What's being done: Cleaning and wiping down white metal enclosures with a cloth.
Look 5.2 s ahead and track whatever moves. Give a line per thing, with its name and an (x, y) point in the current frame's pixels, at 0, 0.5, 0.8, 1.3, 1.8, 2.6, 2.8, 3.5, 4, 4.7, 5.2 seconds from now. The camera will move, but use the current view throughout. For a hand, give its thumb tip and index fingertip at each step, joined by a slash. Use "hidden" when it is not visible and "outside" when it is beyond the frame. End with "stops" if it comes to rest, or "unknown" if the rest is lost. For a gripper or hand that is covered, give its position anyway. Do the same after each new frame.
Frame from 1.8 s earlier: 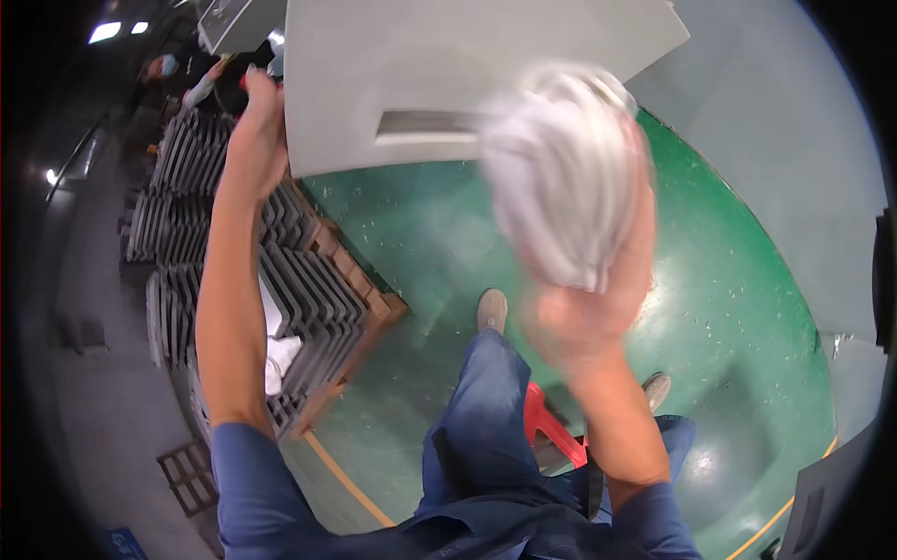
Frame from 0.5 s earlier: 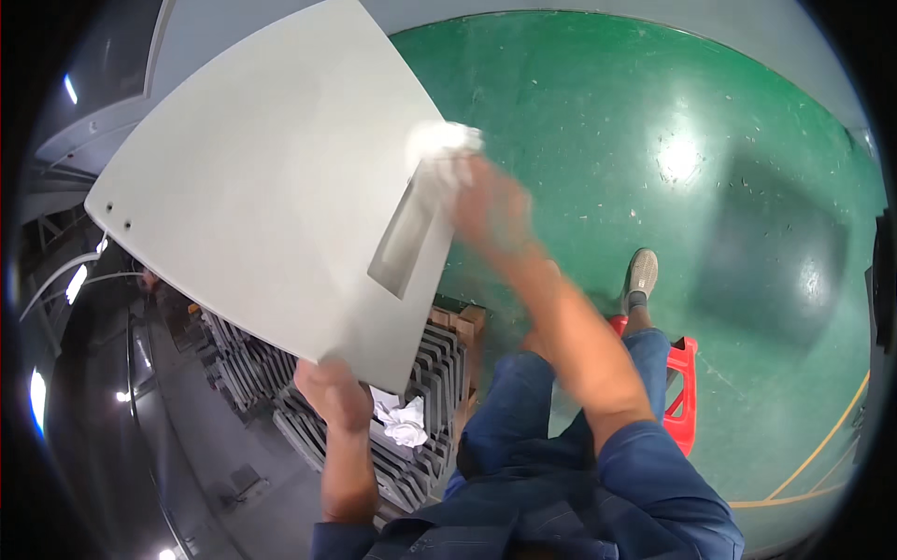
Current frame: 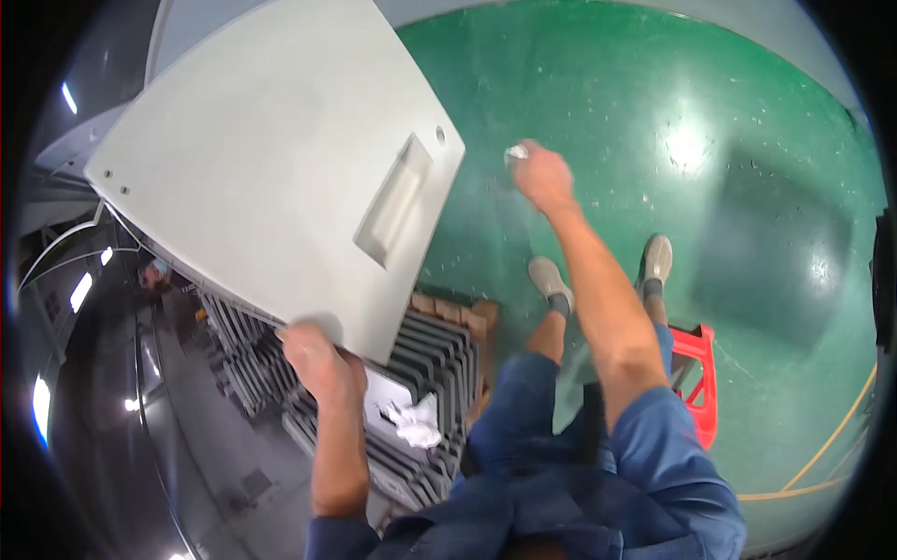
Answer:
white wiping cloth: (516, 154) (512, 189) (260, 276) (221, 327) (254, 327) (210, 264) (299, 264) (258, 204) (250, 193) (239, 204) (260, 259)
white metal enclosure: (280, 175) (219, 198) (196, 223) (164, 271) (202, 234) (190, 241) (198, 218) (201, 198) (208, 192) (206, 197) (202, 198)
left hand: (284, 308)/(301, 287) (286, 254)/(321, 257) (263, 255)/(306, 236) (216, 340)/(222, 308) (248, 328)/(249, 322) (207, 270)/(217, 261) (288, 240)/(292, 236) (249, 199)/(256, 192) (244, 194)/(254, 190) (228, 203)/(244, 199) (250, 241)/(270, 239)
right hand: (507, 153)/(515, 141) (511, 170)/(526, 150) (250, 284)/(259, 222) (203, 321)/(211, 294) (262, 283)/(258, 280) (236, 278)/(231, 273) (236, 261)/(231, 259) (236, 263)/(230, 260) (233, 268)/(229, 263) (228, 259)/(222, 256) (227, 257)/(221, 253)

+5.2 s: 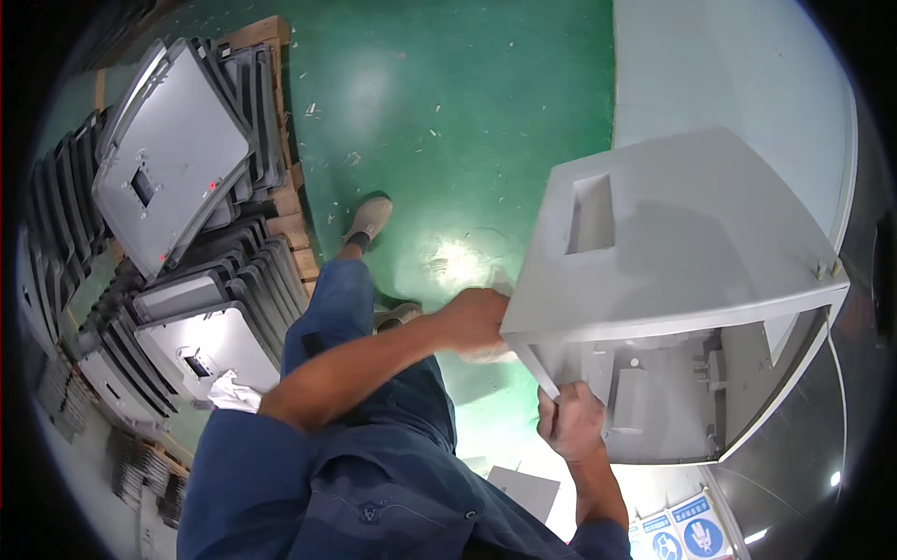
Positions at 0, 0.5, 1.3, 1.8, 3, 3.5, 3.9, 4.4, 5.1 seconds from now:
white wiping cloth: (488, 343) (513, 159) (556, 102) (530, 80) (455, 349) (542, 462) (586, 503) (554, 508) (509, 480)
white metal enclosure: (673, 294) (667, 265) (681, 258) (670, 212) (786, 286) (786, 286) (786, 286) hidden hidden
white metal enclosure: (524, 494) (524, 494) (524, 494) (524, 494) (524, 494) (524, 494) (533, 424) (540, 417) (546, 407)
left hand: (520, 301)/(497, 294) (539, 188)/(530, 183) (569, 91)/(546, 103) (526, 74)/(512, 62) (456, 356)/(470, 290) (561, 466)/(568, 448) (577, 514)/(586, 509) (582, 515)/(593, 505) (569, 519)/(581, 511)
right hand: (543, 396)/(558, 392) (543, 403)/(557, 396) (556, 381)/(570, 376) (550, 355)/(566, 350) (615, 387)/(590, 317) (529, 465)/(545, 454) (567, 507)/(587, 505) (536, 512)/(553, 513) (540, 469)/(527, 473)

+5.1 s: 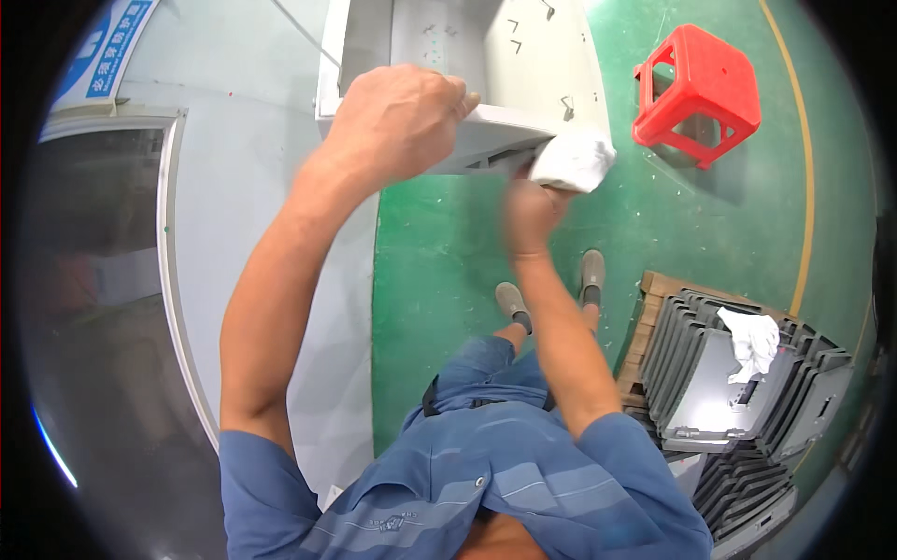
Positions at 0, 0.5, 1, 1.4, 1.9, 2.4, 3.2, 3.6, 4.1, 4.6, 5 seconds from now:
white wiping cloth: (572, 161) (543, 189) (558, 187) (449, 257) (445, 282) (598, 203) (528, 209) (556, 164) (608, 139) outside outside
white metal enclosure: (469, 70) (467, 82) (462, 95) (460, 124) (469, 136) (444, 143) (442, 127) (403, 110) (396, 117) (392, 70) (378, 130)
left hand: (466, 96)/(433, 111) (509, 110)/(459, 127) (497, 128)/(462, 126) (499, 145)/(463, 139) (525, 168)/(488, 161) (501, 201)/(467, 204) (516, 189)/(485, 190) (491, 190)/(469, 185) (496, 222)/(479, 223) (547, 127)/(518, 129) (512, 41)/(484, 49)
right hand: (513, 170)/(536, 153) (511, 212)/(541, 185) (526, 218)/(541, 195) (462, 278)/(454, 257) (444, 299)/(447, 261) (600, 197)/(595, 190) (523, 210)/(525, 199) (596, 187)/(598, 155) (616, 155)/(599, 135) outside outside

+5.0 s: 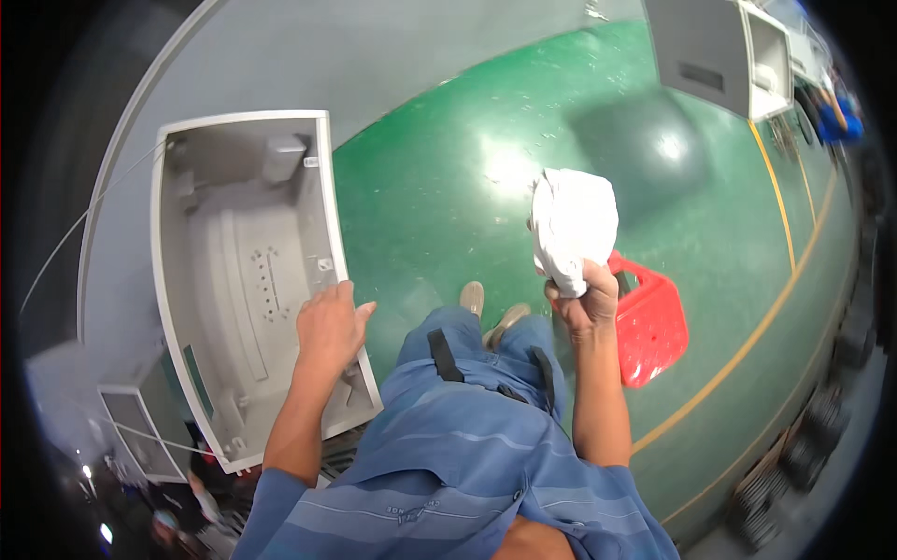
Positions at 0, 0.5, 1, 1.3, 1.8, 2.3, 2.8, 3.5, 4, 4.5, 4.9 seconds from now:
white wiping cloth: (573, 227) (474, 152) (360, 163) (335, 188) (253, 236) (257, 245) (291, 230) (427, 295) (357, 282) (484, 265) (490, 251)
white metal enclosure: (255, 280) (243, 208) (265, 129) (271, 163) (231, 206) (233, 263) (237, 306) (223, 279) (233, 274) (224, 303) (266, 216)
left hand: (371, 305)/(351, 289) (292, 147)/(307, 160) (308, 170)/(319, 173) (330, 235)/(320, 237) (299, 284)/(298, 280) (297, 338)/(308, 322) (305, 361)/(323, 349) (278, 355)/(285, 352) (249, 387)/(254, 369) (232, 385)/(238, 380) (251, 262)/(235, 248)
right hand: (582, 264)/(562, 233) (484, 140)/(467, 139) (379, 140)/(375, 142) (336, 187)/(345, 187) (268, 238)/(272, 218) (267, 238)/(265, 230) (289, 211)/(288, 218) (421, 280)/(425, 281) (339, 268)/(345, 265) (487, 248)/(472, 254) (491, 247)/(485, 234)

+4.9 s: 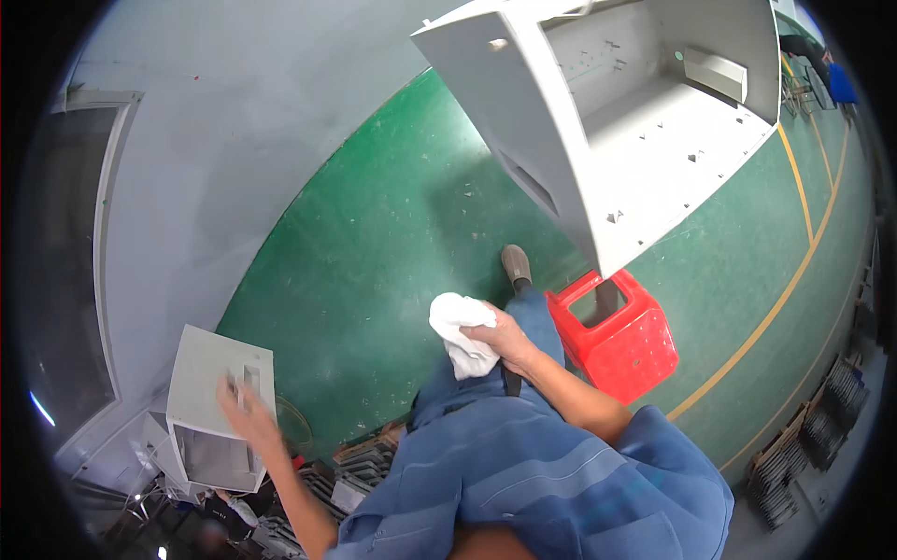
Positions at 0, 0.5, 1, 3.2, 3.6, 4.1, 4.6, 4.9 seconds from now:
white wiping cloth: (462, 333) (508, 314) hidden (456, 238) (584, 263) (725, 394) (735, 315) (751, 249)
white metal enclosure: (610, 119) (600, 131) (585, 180) (508, 170) (535, 151) (569, 152) (584, 145) (578, 143)
left hand: (245, 388)/(228, 376) (547, 175)/(521, 140) (572, 225)/(521, 183) (539, 299)/(503, 285) (551, 290)/(529, 274) (544, 330)/(528, 321) (561, 360)/(542, 368) (574, 364)/(555, 369)
right hand: (463, 332)/(458, 312) (524, 312)/(531, 294) (474, 201)/(501, 198) (452, 241)/(449, 232) (598, 263)/(598, 253) (751, 381)/(766, 354) (761, 336)/(746, 287) (788, 260)/(761, 213)

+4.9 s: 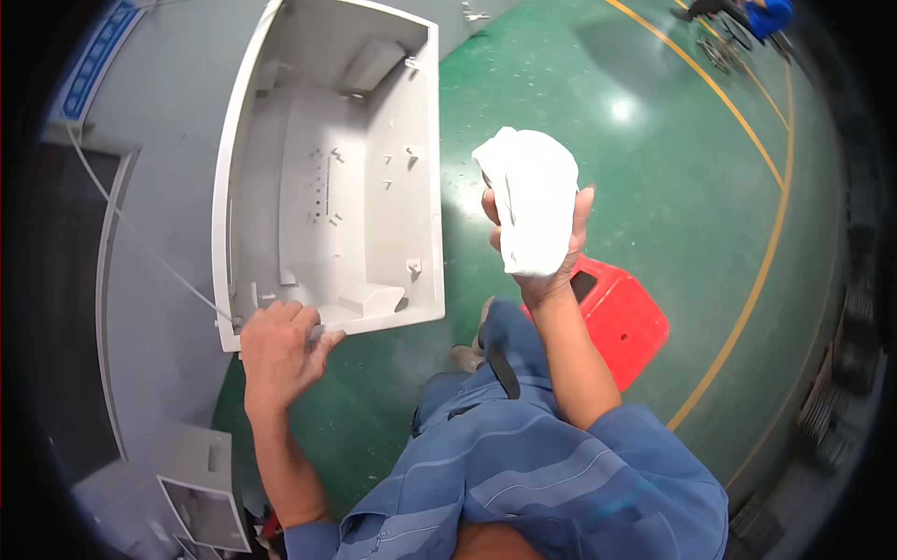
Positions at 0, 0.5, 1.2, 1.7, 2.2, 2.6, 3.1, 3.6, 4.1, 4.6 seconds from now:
white wiping cloth: (530, 199) (541, 42) (493, 79) (456, 104) (425, 157) (329, 161) (433, 237) (385, 212) (391, 215) (401, 248)
white metal enclosure: (334, 175) (349, 127) (401, 99) (407, 114) (364, 164) (339, 189) (326, 208) (326, 208) (313, 218) (310, 243)
left hand: (335, 336)/(306, 333) (373, 208)/(355, 206) (493, 105)/(494, 129) (503, 143)/(487, 152) (464, 192)/(448, 200) (426, 224)/(401, 222) (387, 244)/(377, 243) (390, 246)/(377, 245) (366, 264)/(366, 261) (348, 306)/(342, 287)
right hand: (600, 192)/(527, 157) (558, 36)/(521, 23) (499, 91)/(482, 71) (448, 90)/(442, 93) (416, 140)/(414, 144) (325, 156)/(324, 157) (442, 243)/(420, 227) (386, 207)/(383, 198) (389, 217)/(386, 208) (405, 256)/(398, 250)

